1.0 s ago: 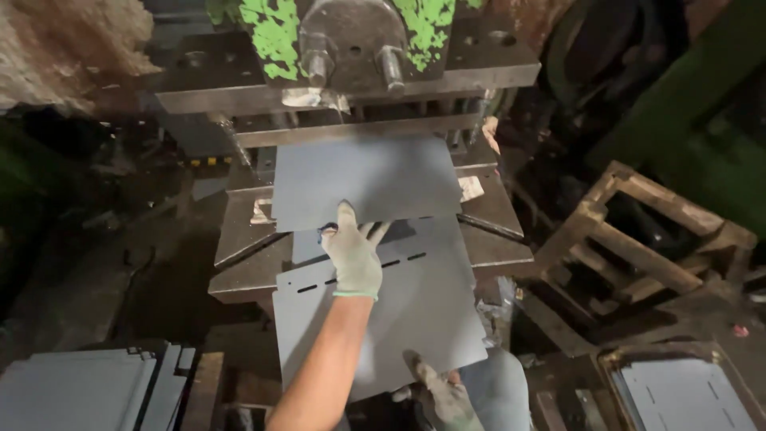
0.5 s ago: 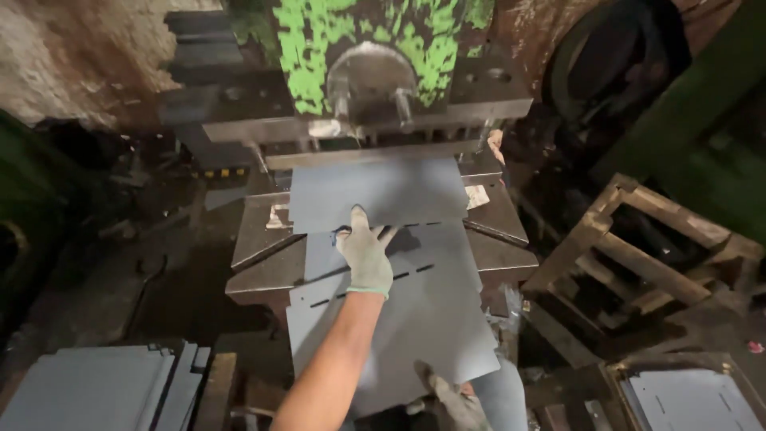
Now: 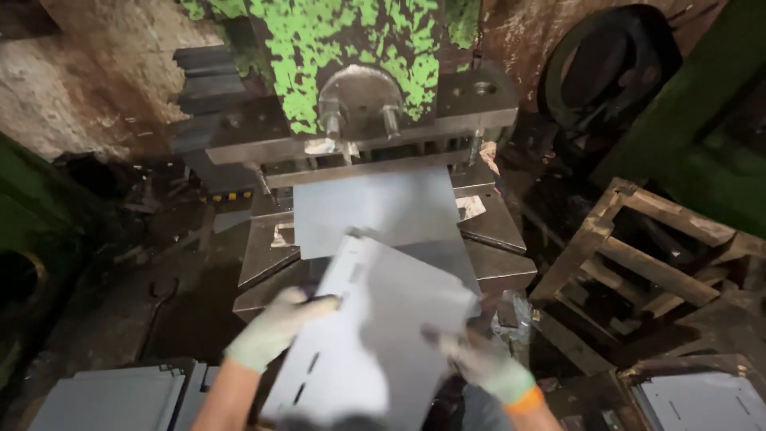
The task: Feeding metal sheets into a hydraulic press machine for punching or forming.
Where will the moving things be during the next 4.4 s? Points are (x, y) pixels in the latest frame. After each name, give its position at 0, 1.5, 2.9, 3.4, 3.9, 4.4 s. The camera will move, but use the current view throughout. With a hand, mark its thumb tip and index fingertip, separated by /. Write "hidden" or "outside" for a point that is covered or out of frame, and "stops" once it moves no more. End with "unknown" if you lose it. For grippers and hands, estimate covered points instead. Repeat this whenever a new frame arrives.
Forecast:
grey slotted metal sheet: (369, 341) (379, 207) (396, 288) stops
left hand: (335, 304)/(343, 307) (369, 230)/(367, 238) (361, 237)/(361, 244) (363, 232)/(362, 239) (366, 228)/(368, 237) (362, 234)/(367, 238)

